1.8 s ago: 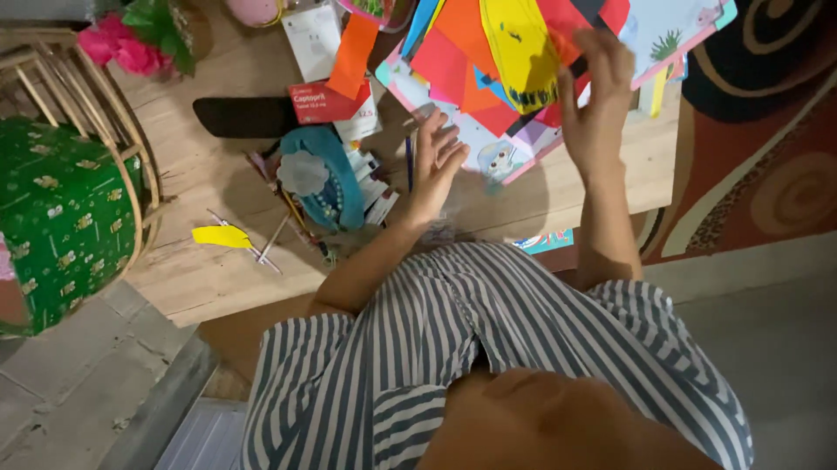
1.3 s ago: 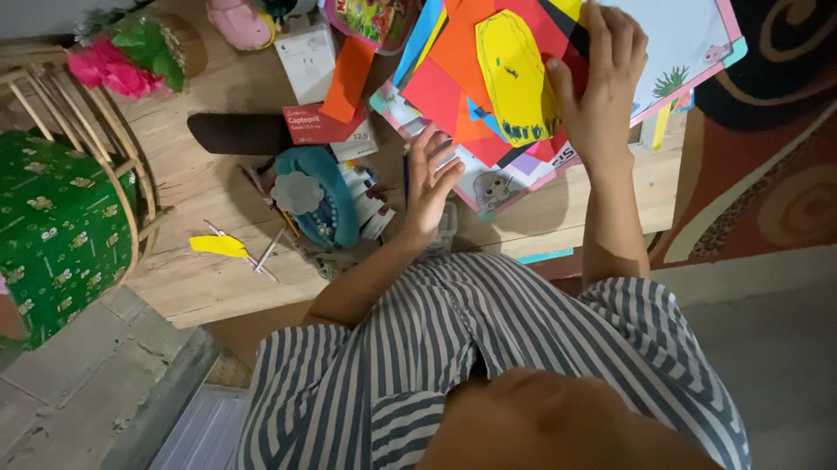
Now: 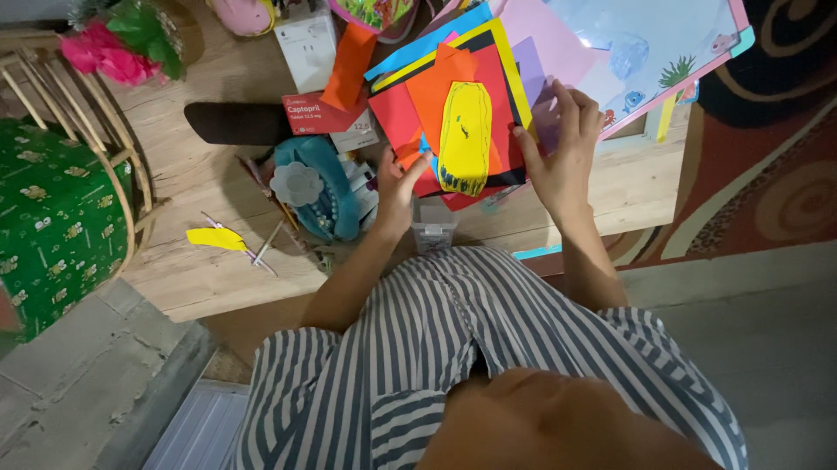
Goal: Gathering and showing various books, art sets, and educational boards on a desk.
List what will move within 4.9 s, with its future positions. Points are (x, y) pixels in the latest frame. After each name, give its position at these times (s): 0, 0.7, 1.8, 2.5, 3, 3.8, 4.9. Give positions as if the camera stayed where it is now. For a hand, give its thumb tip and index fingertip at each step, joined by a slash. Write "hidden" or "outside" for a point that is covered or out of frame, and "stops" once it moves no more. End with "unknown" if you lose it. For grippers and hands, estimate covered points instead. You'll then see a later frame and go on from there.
stack of colored paper sheets: (451, 111) (435, 128) (310, 249) (286, 264) (286, 258) (260, 261) (267, 249)
small yellow paper scrap: (216, 239) (216, 239) (216, 239) (216, 239) (216, 239) (265, 200) (284, 238)
left hand: (426, 156)/(415, 133) (425, 169)/(420, 155) (293, 284)/(291, 271) (273, 297)/(271, 283) (286, 287)/(281, 277) (259, 300)/(251, 294) (264, 293)/(262, 285)
right hand: (517, 132)/(557, 84) (483, 148)/(497, 118) (331, 271)/(335, 228) (286, 309)/(282, 275) (286, 307)/(276, 280) (277, 267)/(255, 263) (290, 321)/(274, 309)

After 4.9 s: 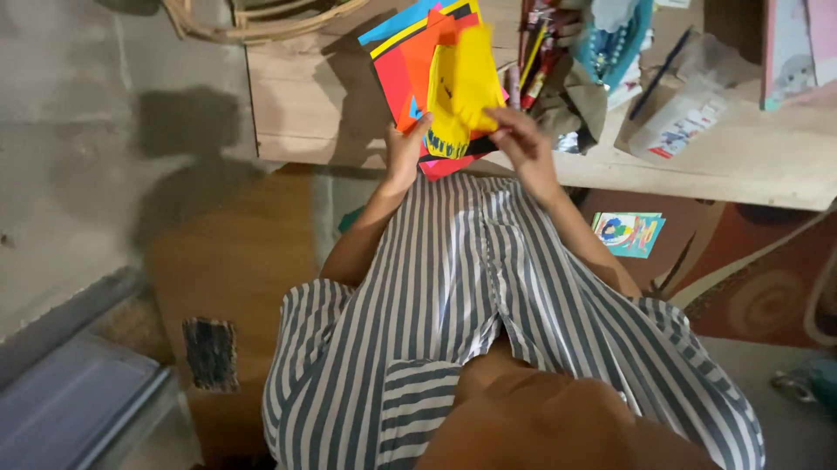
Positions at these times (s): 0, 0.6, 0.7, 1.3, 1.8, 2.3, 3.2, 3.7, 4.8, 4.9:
stack of colored paper sheets: (432, 86) (455, 102) (454, 103) (458, 98) (456, 94) (460, 93) (464, 98) (453, 99) (438, 103) (439, 103)
left hand: (430, 116)/(426, 109) (434, 129)/(433, 120) (436, 129)/(435, 120) (443, 117)/(447, 100) (432, 103)/(455, 99) (400, 98)/(433, 85) (450, 108)/(457, 102) (450, 104)/(448, 93) (437, 111)/(448, 100) (433, 110)/(446, 103)
right hand: (497, 136)/(491, 114) (492, 129)/(495, 98) (482, 135)/(488, 98) (482, 133)/(496, 97) (465, 131)/(494, 88) (477, 117)/(493, 87) (471, 125)/(485, 90) (456, 137)/(478, 93) (456, 157)/(453, 99) (456, 165)/(450, 106)

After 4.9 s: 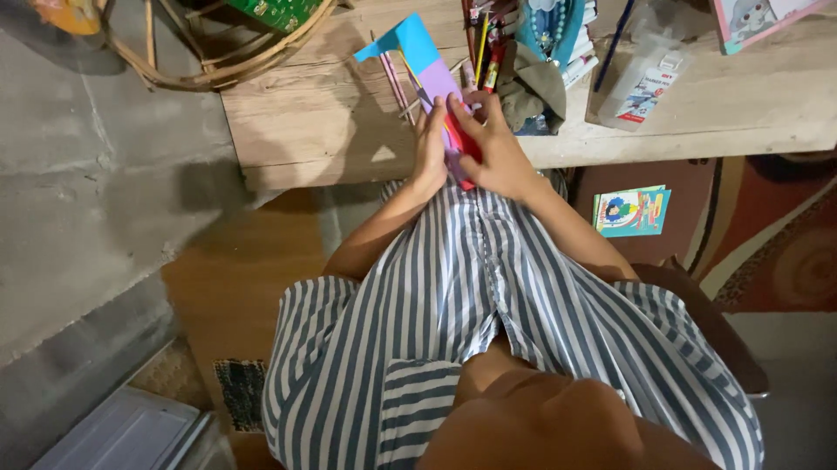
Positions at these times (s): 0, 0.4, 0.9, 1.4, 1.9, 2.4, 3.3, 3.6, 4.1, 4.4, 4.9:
stack of colored paper sheets: (441, 94) (456, 90) (485, 88) (481, 68) (477, 58) (477, 51) (482, 52) (494, 57) (499, 61) (487, 57) (503, 56)
left hand: (436, 101)/(450, 92) (452, 92)/(470, 82) (497, 100)/(501, 95) (492, 73)/(493, 77) (501, 72)/(493, 72) (507, 67)/(498, 72) (518, 76)/(507, 69) (524, 86)/(514, 72) (513, 64)/(519, 42) (497, 58)/(508, 30) (518, 67)/(521, 34)
right hand: (461, 158)/(451, 97) (485, 133)/(491, 109) (504, 136)/(507, 115) (554, 93)/(558, 81) (546, 84)/(544, 84) (551, 77)/(550, 81) (582, 78)/(575, 86) (561, 82)/(543, 74) (545, 65)/(535, 52) (529, 100)/(519, 80) (544, 71)/(521, 68)

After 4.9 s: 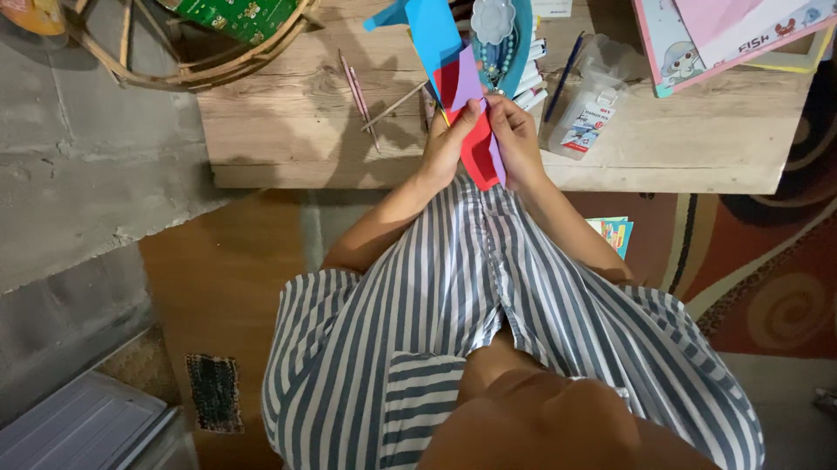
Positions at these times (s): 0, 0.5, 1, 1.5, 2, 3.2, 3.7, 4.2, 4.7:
stack of colored paper sheets: (460, 91) (464, 91) (457, 98) (460, 102) (473, 109) (482, 119) (472, 137) (470, 136) (445, 124)
left hand: (473, 101)/(476, 72) (473, 127)/(473, 87) (430, 107)/(474, 81) (445, 112)/(480, 97) (413, 115)/(377, 97) (462, 131)/(455, 128) (475, 149)/(477, 123) (469, 130)/(468, 126) (442, 118)/(443, 113)
right hand: (498, 105)/(478, 102) (478, 108)/(471, 104) (472, 112)/(464, 121) (475, 116)/(469, 127) (495, 105)/(500, 102) (525, 91)/(520, 81) (492, 106)/(497, 98) (487, 109)/(495, 100) (535, 105)/(533, 92)

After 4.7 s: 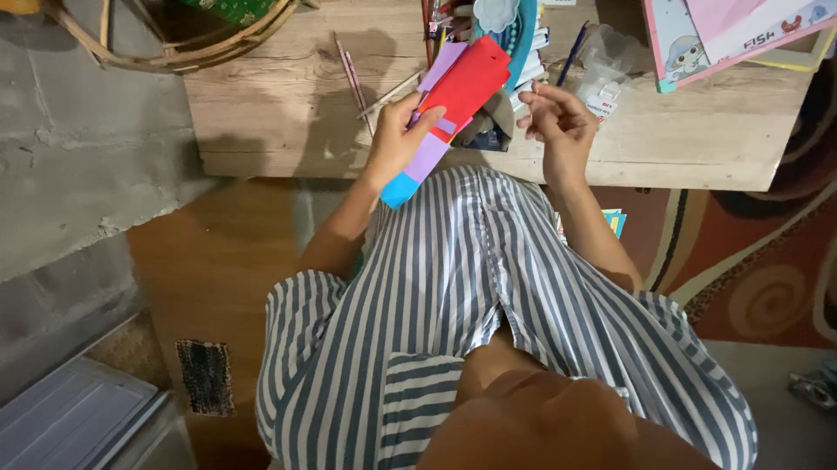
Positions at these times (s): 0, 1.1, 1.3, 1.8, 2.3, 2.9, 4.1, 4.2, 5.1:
stack of colored paper sheets: (445, 117) (456, 135) (457, 139) (453, 150) (460, 128) (466, 117) (472, 91) (481, 86) (503, 118)
thin rubber band: (534, 110) (504, 115) (503, 118) (486, 127) (483, 107) (478, 120) (474, 95) (483, 92) (494, 113)
left hand: (441, 111)/(443, 106) (447, 130)/(464, 113) (444, 139)/(471, 121) (453, 140)/(469, 126) (450, 124)/(451, 108) (455, 111)/(462, 91) (462, 83)/(459, 67) (468, 79)/(465, 59) (462, 98)/(458, 83)
right hand: (538, 101)/(535, 86) (499, 149)/(505, 92) (490, 147)/(496, 95) (487, 147)/(492, 108) (493, 124)/(533, 78) (496, 116)/(499, 115) (494, 98)/(489, 74) (488, 94)/(493, 65) (506, 124)/(503, 83)

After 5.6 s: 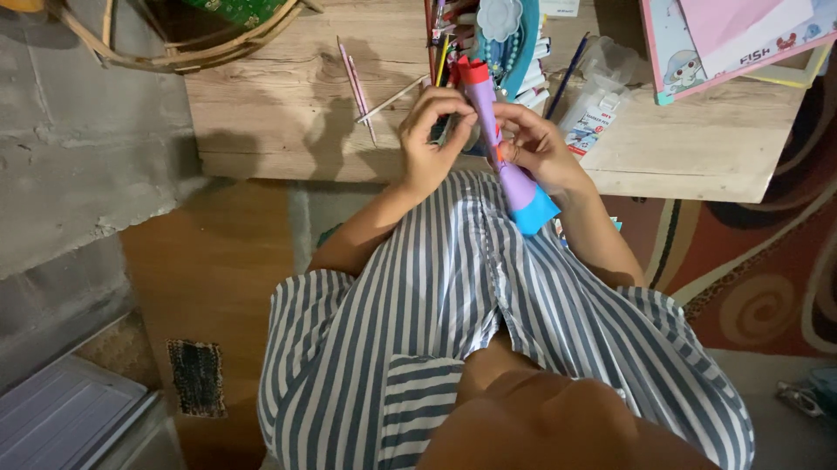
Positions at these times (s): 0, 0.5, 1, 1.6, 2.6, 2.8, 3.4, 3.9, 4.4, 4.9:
stack of colored paper sheets: (500, 141) (502, 138) (493, 127) (471, 91) (481, 114) (485, 115) (478, 109) (480, 111) (474, 107) (472, 102)
thin rubber band: (487, 131) (486, 141) (484, 140) hidden (495, 106) (499, 107) (484, 108) (486, 108) (482, 116) (476, 112)
left hand: (471, 116)/(466, 109) (477, 128)/(465, 120) (473, 142)/(462, 137) (465, 108)/(465, 83) (473, 129)/(485, 105) (476, 129)/(485, 107) (474, 114)/(473, 97) (477, 117)/(471, 105) (472, 112)/(469, 102) (468, 103)/(455, 103)
right hand: (497, 151)/(489, 113) (498, 146)/(496, 102) (496, 132)/(498, 91) (522, 90)/(524, 65) (503, 103)/(514, 97) (504, 103)/(517, 98) (499, 115)/(511, 110) (509, 117)/(516, 116) (495, 130)/(507, 125) (492, 119)/(493, 103)

